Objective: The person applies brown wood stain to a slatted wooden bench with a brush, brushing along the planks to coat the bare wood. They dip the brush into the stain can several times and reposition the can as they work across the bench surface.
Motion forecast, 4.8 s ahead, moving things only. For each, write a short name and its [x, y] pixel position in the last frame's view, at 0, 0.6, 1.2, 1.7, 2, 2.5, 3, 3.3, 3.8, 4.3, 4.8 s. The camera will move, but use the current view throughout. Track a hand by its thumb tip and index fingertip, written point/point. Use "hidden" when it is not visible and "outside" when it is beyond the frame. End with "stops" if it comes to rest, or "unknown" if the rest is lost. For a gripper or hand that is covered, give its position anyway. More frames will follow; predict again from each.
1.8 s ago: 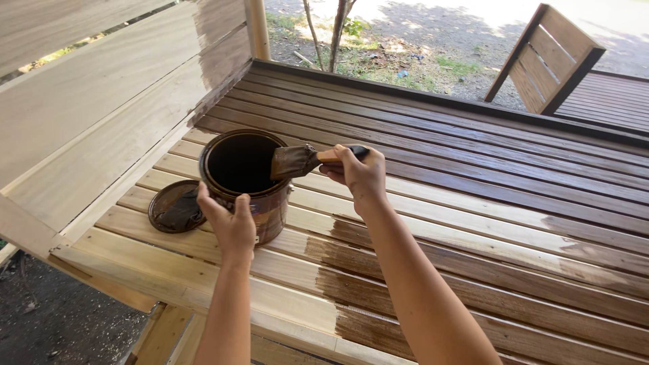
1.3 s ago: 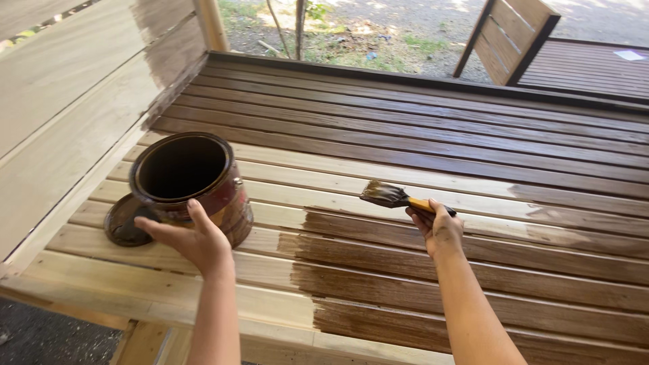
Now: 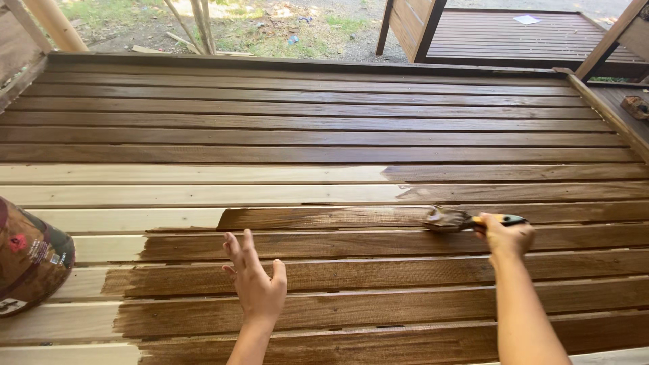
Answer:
paintbrush with yellow and black handle: [472, 220] [337, 215] [510, 221] [275, 233] [261, 245] [367, 211] [244, 207] [178, 205] [314, 203] [155, 199] [268, 183]
left hand: [278, 258]/[244, 230] [294, 244]/[261, 217] [342, 242]/[314, 211] [221, 254]/[188, 234] [206, 263]/[175, 245] [211, 261]/[184, 243] [163, 268]/[139, 250] [162, 264]/[140, 247] [164, 255]/[143, 240] [159, 256]/[134, 242] unknown
right hand: [480, 212]/[492, 218] [348, 208]/[355, 216] [508, 227]/[516, 220] [267, 272]/[261, 250] [267, 270]/[259, 262] [376, 216]/[379, 211] [254, 196]/[259, 198] [187, 194]/[192, 196] [318, 194]/[326, 196] [158, 194]/[167, 194] [277, 188]/[278, 180]

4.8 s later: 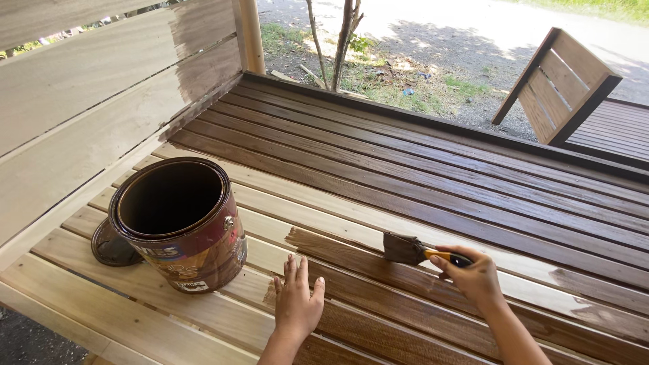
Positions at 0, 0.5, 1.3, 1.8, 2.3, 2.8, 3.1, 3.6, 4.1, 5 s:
paintbrush with yellow and black handle: [425, 251] [421, 254] [419, 266] [342, 241] [598, 334] [454, 281] [384, 269] outside [496, 323] outside
right hand: [436, 261]/[436, 251] [434, 260]/[436, 260] [435, 274]/[430, 273] [366, 255]/[357, 238] [625, 348]/[607, 327] [478, 294]/[463, 279] [408, 276]/[399, 269] outside/[622, 363] [513, 341]/[509, 340] outside

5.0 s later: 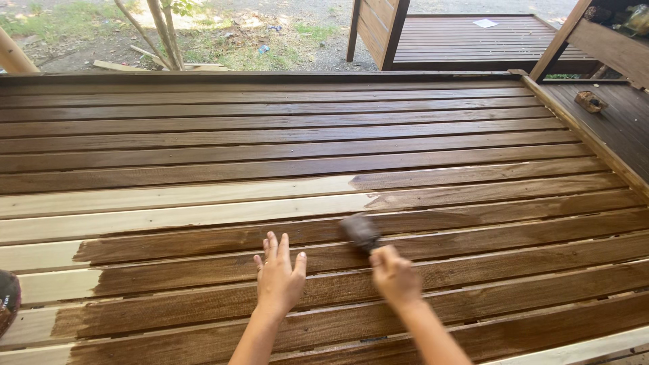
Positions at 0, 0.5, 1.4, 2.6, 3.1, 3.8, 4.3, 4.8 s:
paintbrush with yellow and black handle: [371, 243] [453, 230] [371, 206] [69, 292] outside outside outside outside
open can of brown wood stain: [7, 302] [7, 302] [7, 302] [7, 302] [7, 302] outside outside outside
left hand: [301, 253]/[280, 234] [267, 253]/[244, 236] [194, 258]/[167, 247] [9, 349]/outside outside outside outside outside
right hand: [380, 252]/[384, 258] [445, 237]/[446, 242] [377, 218]/[378, 223] [86, 312]/[98, 294] outside outside outside outside

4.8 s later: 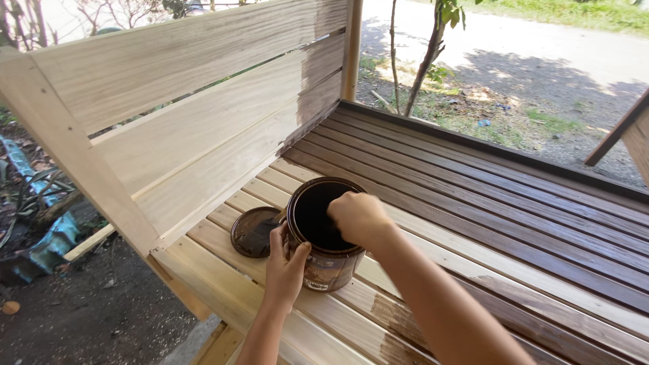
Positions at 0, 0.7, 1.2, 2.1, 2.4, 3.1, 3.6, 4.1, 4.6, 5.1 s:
paintbrush with yellow and black handle: [354, 211] [345, 218] [512, 273] outside [563, 344] outside outside outside [619, 362] [483, 303]
open can of brown wood stain: [324, 235] [323, 233] [313, 244] stops
left hand: [307, 241]/[296, 220] [300, 230]/[290, 219] [342, 282]/[318, 250] [464, 338]/[453, 299] [467, 331]/[452, 292] [501, 354]/[482, 315] outside/[519, 330] outside/[524, 332] [455, 332]/[435, 294] [407, 321]/[386, 288]
right hand: [346, 228]/[340, 225] [373, 220]/[355, 206] [526, 288]/[522, 284] outside [566, 353]/[562, 357] outside outside outside outside [485, 318]/[486, 322]

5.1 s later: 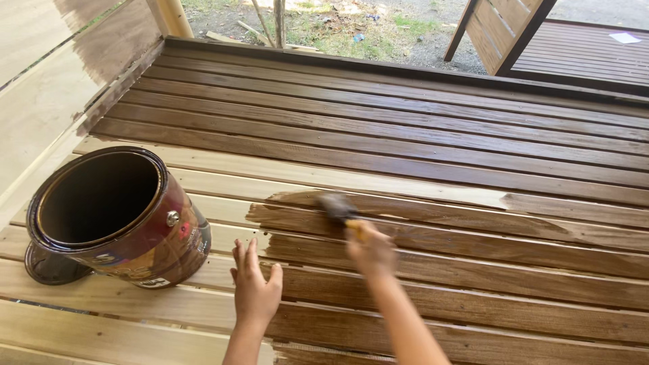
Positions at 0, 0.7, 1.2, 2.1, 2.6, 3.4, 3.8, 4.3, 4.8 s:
paintbrush with yellow and black handle: [347, 217] [312, 188] [498, 214] [365, 193] [446, 204] [426, 213] [368, 209] [545, 228] [539, 217]
left hand: [276, 264]/[249, 239] [304, 246]/[283, 218] [317, 236]/[297, 210] [304, 237]/[284, 212] [313, 241]/[295, 216] [328, 244]/[309, 216] [355, 245]/[337, 215] [378, 251]/[361, 222] [383, 252]/[366, 223]
right hand: [350, 230]/[353, 233] [314, 194]/[318, 196] [496, 223]/[491, 236] [374, 206]/[372, 198] [444, 216]/[444, 211] [430, 226]/[430, 221] [373, 225]/[370, 220] [539, 238]/[537, 239] [538, 228]/[536, 228]

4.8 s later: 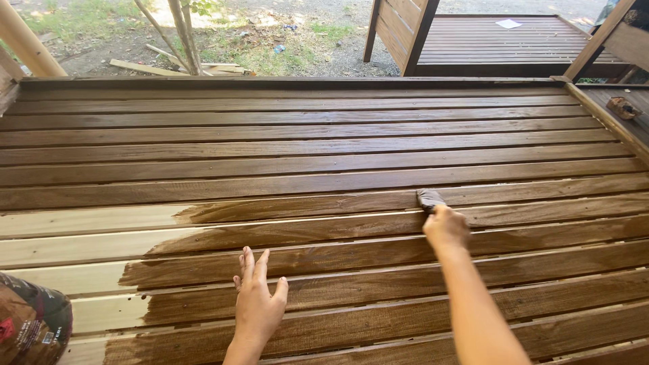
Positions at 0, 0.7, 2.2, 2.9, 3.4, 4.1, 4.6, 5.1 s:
paintbrush with yellow and black handle: [433, 206] [409, 189] hidden [342, 204] [484, 201] [484, 210] [363, 220] [526, 210]
left hand: [283, 277]/[264, 249] [263, 272]/[243, 244] [193, 286]/[167, 261] [237, 282]/[214, 255] [305, 271]/[286, 242] [331, 272]/[314, 241] [333, 267]/[315, 237] [327, 266]/[310, 238]
right hand: [433, 217]/[433, 216] [418, 186]/[422, 180] [231, 208]/[239, 201] [348, 200]/[354, 201] [497, 202]/[501, 198] [494, 212]/[495, 212] [373, 228]/[371, 225] [526, 217]/[525, 219]

